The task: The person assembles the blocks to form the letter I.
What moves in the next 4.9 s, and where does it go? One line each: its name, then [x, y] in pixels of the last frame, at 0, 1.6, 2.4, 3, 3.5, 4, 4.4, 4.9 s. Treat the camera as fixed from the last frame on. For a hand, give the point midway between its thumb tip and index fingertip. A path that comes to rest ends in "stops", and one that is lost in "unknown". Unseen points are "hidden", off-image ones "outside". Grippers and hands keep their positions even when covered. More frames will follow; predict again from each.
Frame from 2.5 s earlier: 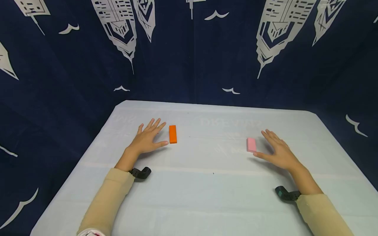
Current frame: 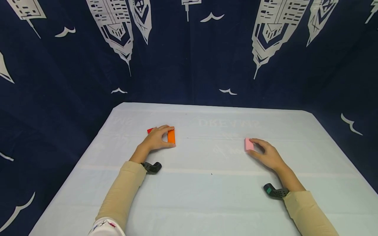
long orange block: [171, 136] [185, 134] [193, 135] [198, 136] [203, 138] [205, 141] [205, 142] [206, 144]
left hand: [179, 136] [192, 135] [201, 136] [206, 137] [210, 139] [213, 141] [213, 142] [214, 144]

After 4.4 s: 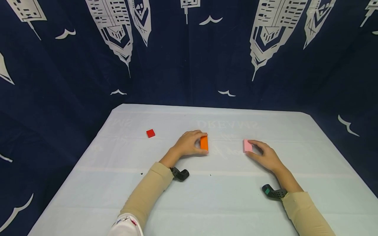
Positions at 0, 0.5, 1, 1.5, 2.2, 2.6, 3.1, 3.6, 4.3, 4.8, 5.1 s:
pink block: [247, 146] [247, 146] [247, 146] [247, 146] [248, 148] [247, 147] [244, 146] [241, 146] [230, 144] [222, 146] [218, 148]

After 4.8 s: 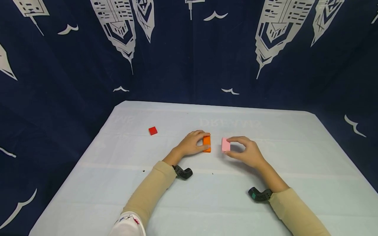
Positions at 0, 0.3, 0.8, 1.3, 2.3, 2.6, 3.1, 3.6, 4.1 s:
pink block: [226, 145] [221, 147] [213, 153] [209, 156] [207, 162] stops
right hand: [230, 147] [225, 149] [218, 154] [214, 158] [210, 163] [210, 163] [211, 162] [211, 161] [212, 156]

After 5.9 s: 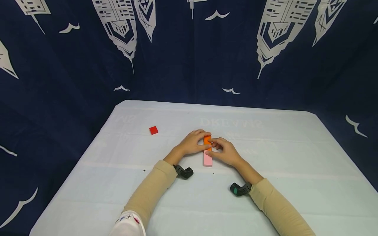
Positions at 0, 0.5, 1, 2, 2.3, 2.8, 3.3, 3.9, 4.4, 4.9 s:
small red square block: [154, 130] [154, 130] [154, 130] [154, 130] [154, 130] [154, 130] [154, 130] [154, 130] [155, 128] [166, 121]
left hand: [214, 140] [210, 136] [201, 133] [180, 126] [173, 124] [164, 126] [159, 129] [158, 130] [160, 127] [170, 121]

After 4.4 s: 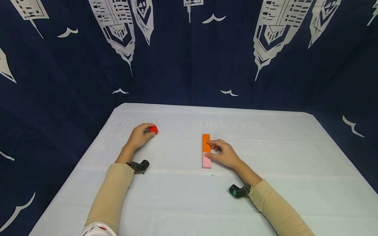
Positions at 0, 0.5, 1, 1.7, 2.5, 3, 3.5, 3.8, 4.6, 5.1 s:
small red square block: [154, 130] [164, 123] [169, 121] [179, 120] [189, 122] [195, 124] [199, 125] [202, 126] [207, 128] [206, 129]
left hand: [158, 129] [169, 123] [174, 121] [184, 120] [194, 121] [199, 124] [204, 125] [207, 126] [212, 127] [211, 128]

